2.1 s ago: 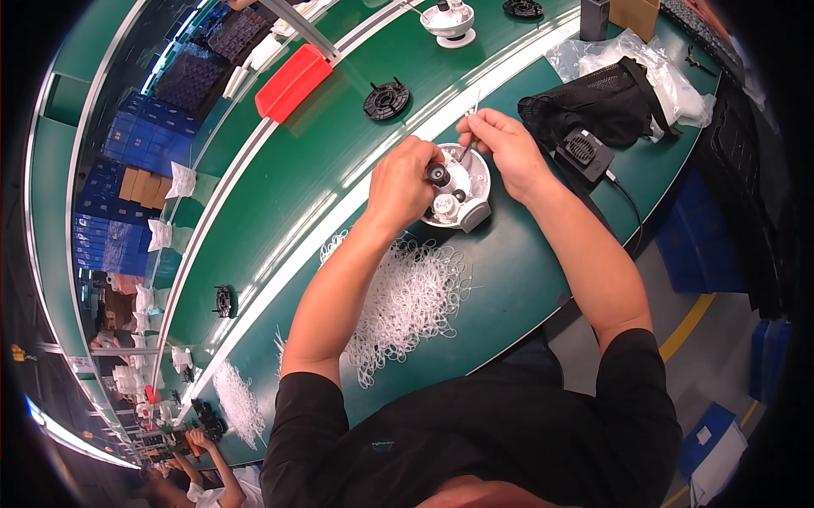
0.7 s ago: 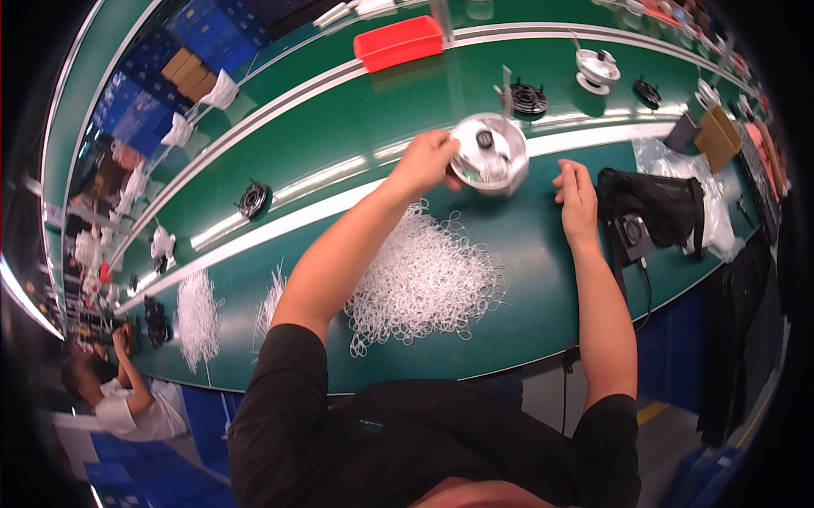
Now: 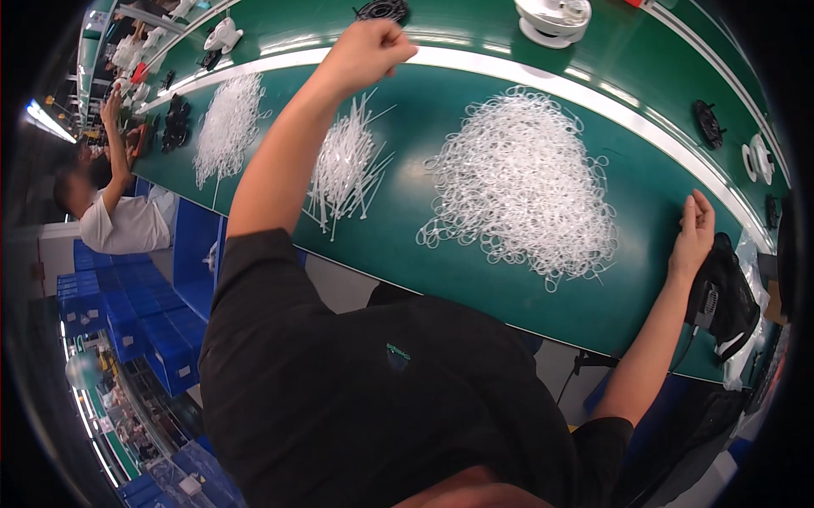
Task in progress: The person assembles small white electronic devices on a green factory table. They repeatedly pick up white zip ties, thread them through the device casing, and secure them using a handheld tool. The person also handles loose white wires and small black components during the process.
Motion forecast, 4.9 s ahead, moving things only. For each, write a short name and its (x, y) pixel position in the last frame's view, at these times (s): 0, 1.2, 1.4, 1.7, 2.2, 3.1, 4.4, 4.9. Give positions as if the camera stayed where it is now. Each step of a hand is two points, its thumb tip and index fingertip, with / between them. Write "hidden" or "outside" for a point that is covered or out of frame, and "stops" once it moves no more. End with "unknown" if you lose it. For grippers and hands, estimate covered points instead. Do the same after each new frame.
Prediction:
white zip tie: hidden (399, 107) (341, 61) (425, 113) (472, 146) (469, 142) hidden hidden
left hand: (417, 48)/(404, 52) (380, 89)/(379, 89) (360, 55)/(359, 57) (393, 76)/(402, 77) (457, 140)/(463, 134) (459, 140)/(465, 135) (361, 104)/(354, 98) (340, 101)/(337, 97)
right hand: (691, 199)/(693, 191) (696, 197)/(696, 192) (697, 177)/(700, 167) (501, 157)/(516, 118) (484, 150)/(510, 123) (483, 156)/(483, 151) (507, 154)/(507, 148) (495, 158)/(501, 137)

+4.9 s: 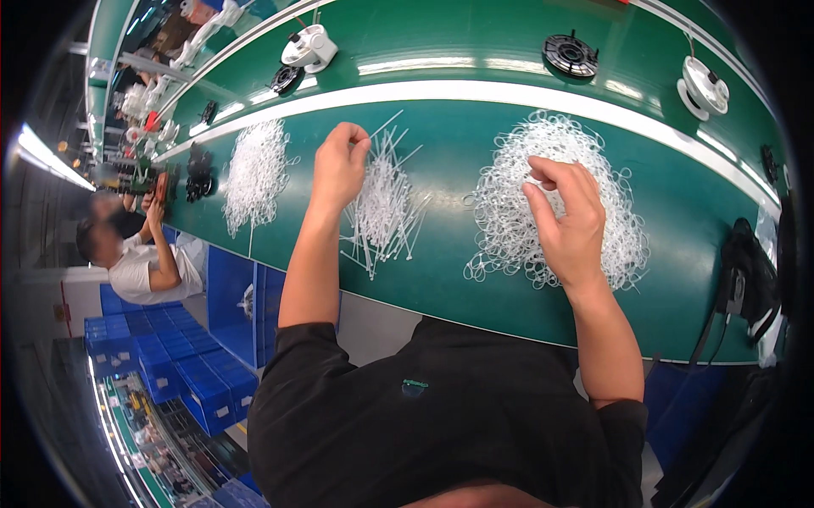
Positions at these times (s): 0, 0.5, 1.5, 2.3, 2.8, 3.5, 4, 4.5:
white zip tie: (382, 126) (515, 176) (511, 181) (522, 183) hidden hidden hidden hidden
white zip tie: hidden hidden hidden hidden hidden (466, 169) (516, 182) (517, 181)
left hand: (368, 143)/(364, 140) (501, 167)/(505, 163) (500, 172)/(500, 166) (515, 186)/(517, 179) (393, 152)/(386, 150) (436, 176)/(434, 172) (501, 164)/(506, 162) (509, 179)/(509, 170)
right hand: (530, 188)/(533, 168) (532, 191)/(540, 183) (525, 190)/(526, 182) (530, 187)/(532, 180) (542, 176)/(547, 165) (514, 197)/(518, 171) (526, 191)/(529, 182) (527, 183)/(540, 161)

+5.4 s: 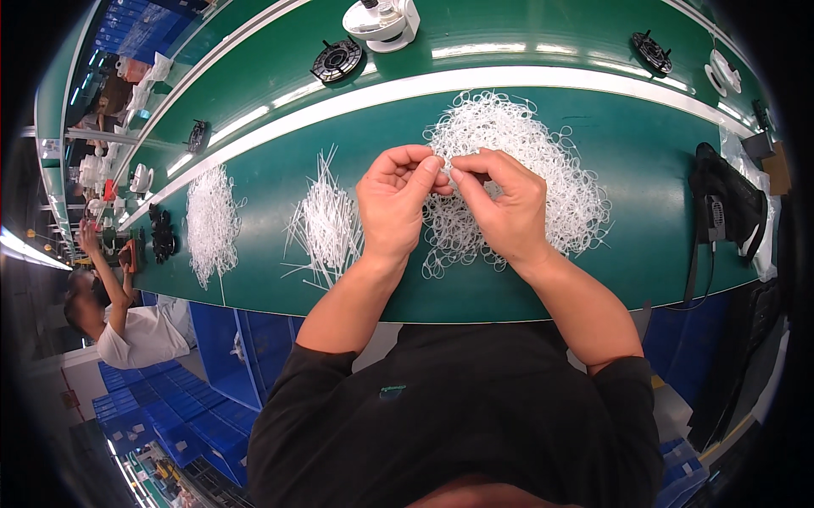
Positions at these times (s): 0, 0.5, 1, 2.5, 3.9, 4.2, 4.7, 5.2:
white zip tie: hidden hidden hidden (435, 171) (449, 166) (448, 164) (459, 160) hidden
left hand: (431, 161)/(429, 151) (452, 173)/(452, 162) (340, 184)/(335, 183) (425, 163)/(418, 151) (440, 170)/(439, 159) (437, 169)/(436, 157) (445, 173)/(442, 159) (347, 279)/(343, 273)
right hand: (461, 170)/(460, 166) (466, 169)/(465, 161) (475, 159)/(478, 145) (453, 189)/(454, 180) (464, 173)/(463, 167) (462, 175)/(462, 171) (472, 163)/(474, 153) (470, 160)/(470, 150)

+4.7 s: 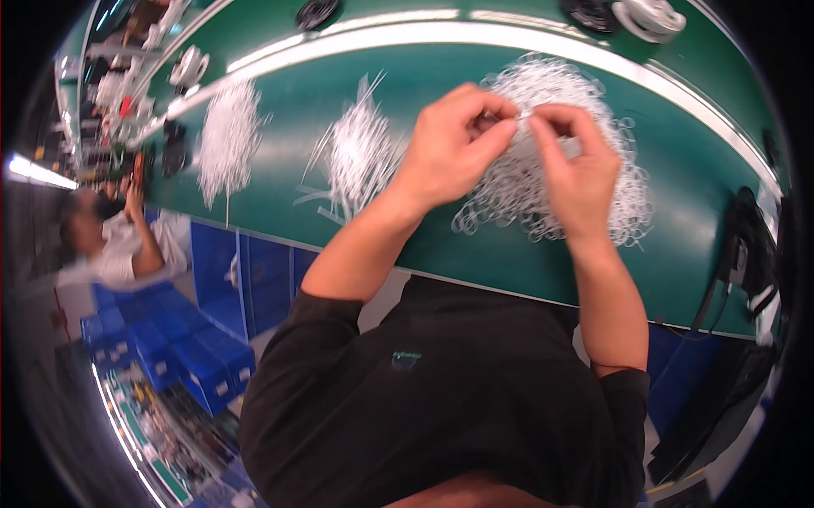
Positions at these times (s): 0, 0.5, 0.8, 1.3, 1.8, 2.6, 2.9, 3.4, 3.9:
left hand: (506, 124)/(505, 110) (369, 215)/(366, 208) (390, 216)/(393, 209) (384, 122)/(375, 118) (385, 115)/(379, 115) (388, 113)/(383, 113) (393, 105)/(389, 103) (482, 104)/(483, 97) (494, 106)/(494, 100)
right hand: (537, 122)/(542, 113) (536, 119)/(538, 109) (530, 126)/(531, 116) (524, 130)/(528, 124) (523, 132)/(525, 128) (517, 137)/(519, 133) (514, 138)/(519, 130) (519, 135)/(525, 126) (525, 131)/(528, 122)

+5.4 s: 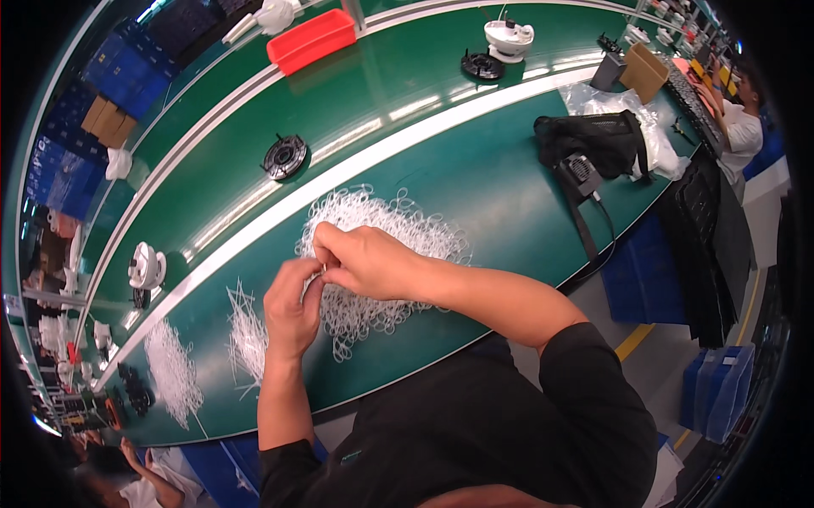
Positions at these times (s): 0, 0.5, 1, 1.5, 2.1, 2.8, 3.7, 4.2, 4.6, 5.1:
white round device casing: (509, 39) (516, 34) (518, 25) (479, 138) (470, 164) (486, 175) (486, 175) (487, 173) (491, 171) (497, 163)
white zip tie: (322, 269) (298, 251) (324, 256) (358, 249) (416, 157) (425, 136) (416, 126) (429, 124) (445, 134) (472, 141)
left hand: (318, 274)/(316, 261) (298, 259)/(299, 246) (317, 260)/(316, 254) (351, 258)/(356, 240) (414, 161)/(409, 160) (437, 151)/(436, 154) (407, 120)/(404, 116) (430, 133)/(421, 124) (445, 141)/(438, 139) (463, 145)/(459, 143)
right hand: (328, 276)/(330, 251) (513, 47)/(511, 33) (530, 35)/(533, 28) (498, 163)/(501, 153) (488, 125)/(486, 124) (442, 143)/(434, 142) (440, 133)/(434, 145) (439, 133)/(436, 146) (447, 127)/(443, 134) (470, 100)/(469, 107)

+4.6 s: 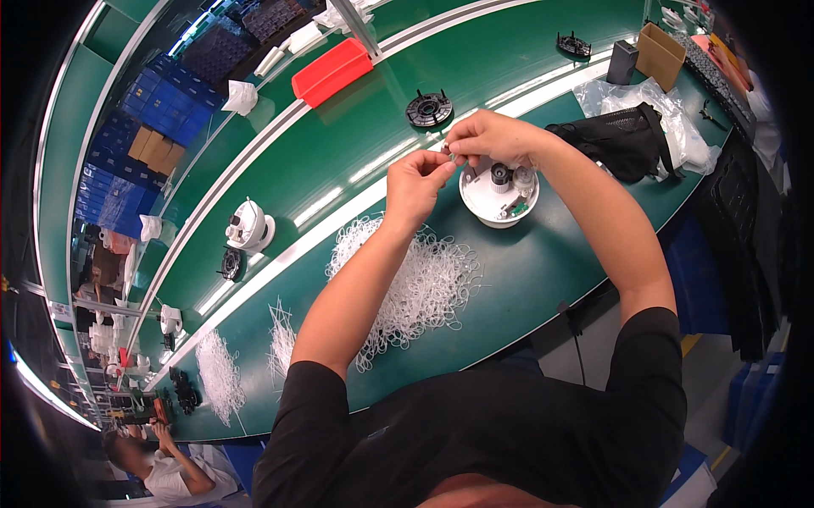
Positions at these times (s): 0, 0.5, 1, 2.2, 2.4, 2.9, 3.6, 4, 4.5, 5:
white round device casing: (499, 189) (505, 178) (499, 187) (470, 201) (471, 199) (407, 91) (413, 105) stops
white round device casing: (249, 225) (249, 225) (249, 225) (249, 225) (265, 201) (294, 180) (355, 194) (428, 229) (426, 220) (433, 208)
white zip tie: (453, 156) (479, 161) (474, 167) hidden hidden hidden hidden hidden hidden hidden
left hand: (453, 163)/(447, 162) (471, 166)/(467, 164) (464, 169)/(459, 169) (439, 164)/(431, 162) (302, 169)/(301, 176) (286, 173)/(290, 178) (390, 183)/(396, 165) (439, 203)/(442, 190) (405, 205)/(399, 203) (411, 220)/(412, 217)
right hand: (452, 150)/(450, 156) (475, 118)/(475, 126) (484, 169)/(481, 162) (488, 155)/(487, 141) (498, 157)/(501, 157) (448, 78)/(453, 81) (433, 140)/(439, 132) (465, 136)/(464, 141) (479, 137)/(468, 138) (477, 141)/(467, 143)

